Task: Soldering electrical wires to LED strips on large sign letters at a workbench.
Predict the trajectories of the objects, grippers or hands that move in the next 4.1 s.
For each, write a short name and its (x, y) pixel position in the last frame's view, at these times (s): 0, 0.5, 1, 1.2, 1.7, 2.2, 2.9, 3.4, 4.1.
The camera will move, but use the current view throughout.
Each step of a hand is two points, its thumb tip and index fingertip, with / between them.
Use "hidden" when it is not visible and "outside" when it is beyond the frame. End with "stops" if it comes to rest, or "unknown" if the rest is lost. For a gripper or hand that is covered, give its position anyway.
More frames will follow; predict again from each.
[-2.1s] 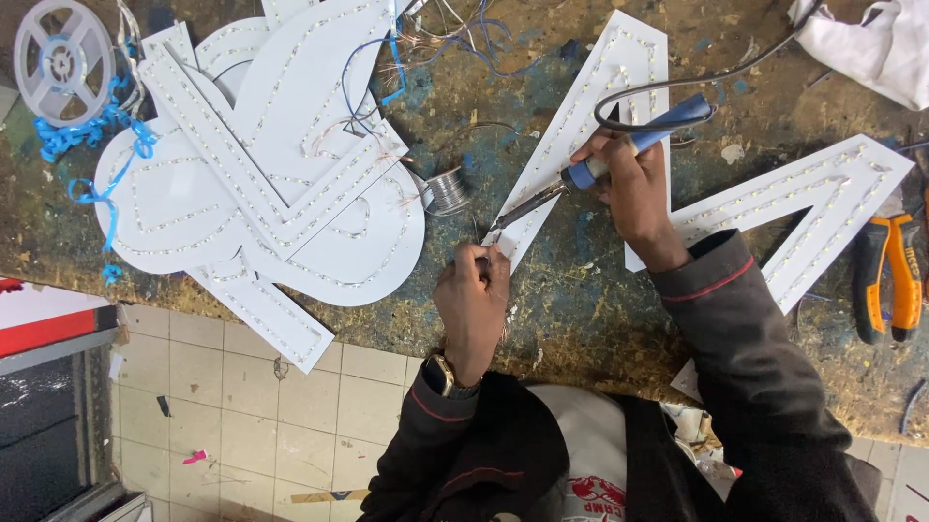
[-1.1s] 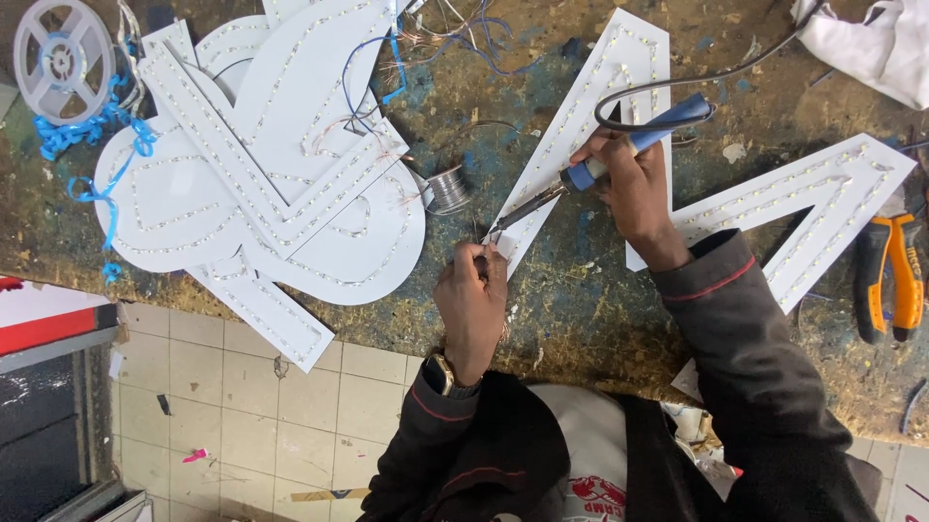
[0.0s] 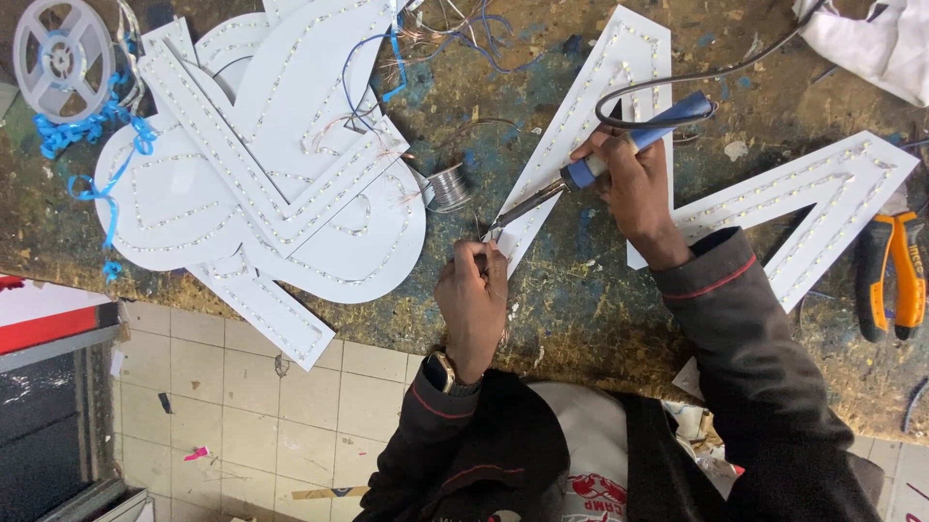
blue-handled soldering iron: (594, 167) (597, 156) (611, 205) (604, 208) (602, 209) (606, 206) (605, 207) (618, 196) (617, 199)
left hand: (489, 248)/(487, 258) (487, 248)/(486, 261) (485, 247)/(485, 262) (484, 248)/(485, 264) (485, 249)/(486, 266) (484, 249)/(485, 263) (486, 252)/(484, 258) (479, 252)/(479, 237) (488, 254)/(485, 241)
right hand: (597, 135)/(585, 154) (620, 129)/(599, 146) (627, 181)/(601, 189) (619, 188)/(595, 195) (618, 189)/(593, 198) (621, 188)/(594, 197) (620, 187)/(595, 196) (640, 176)/(613, 189) (632, 176)/(606, 193)

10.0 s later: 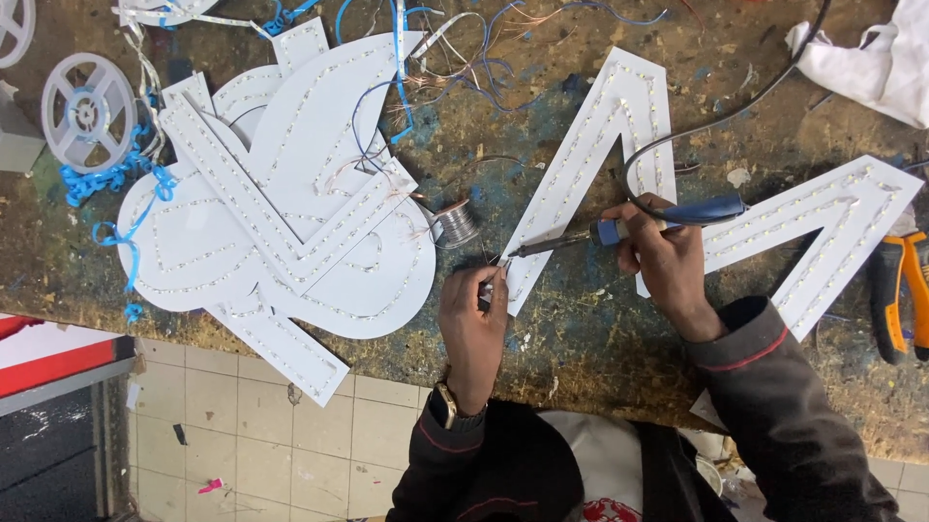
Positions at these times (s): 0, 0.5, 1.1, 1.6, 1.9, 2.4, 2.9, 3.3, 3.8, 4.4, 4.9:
blue-handled soldering iron: (620, 229) (617, 230) (616, 230) (618, 229) (620, 228) (627, 227) (645, 222) (694, 196) outside outside (764, 172)
white letter M with LED strips: (692, 254) (692, 254) (692, 254) (692, 254) (692, 254) (692, 254) (692, 254) (692, 254) (663, 261) (616, 194) outside
short thin electrical wire leads: (498, 262) (498, 262) (498, 262) (497, 262) (497, 261) (497, 261) (501, 275) hidden hidden hidden (211, 172)
left hand: (499, 278)/(496, 270) (501, 277)/(498, 270) (500, 277)/(495, 267) (500, 278)/(496, 267) (499, 277)/(497, 268) (500, 276)/(498, 267) (499, 297)/(483, 279) (561, 245)/(518, 212) (584, 212)/(545, 181) (449, 124)/(408, 46) outside
right hand: (626, 207)/(603, 220) (629, 207)/(605, 223) (626, 205)/(602, 221) (630, 206)/(608, 222) (630, 205)/(609, 219) (642, 204)/(619, 217) (668, 196)/(638, 208) (741, 180)/(693, 157) outside outside (806, 140)/(778, 149)

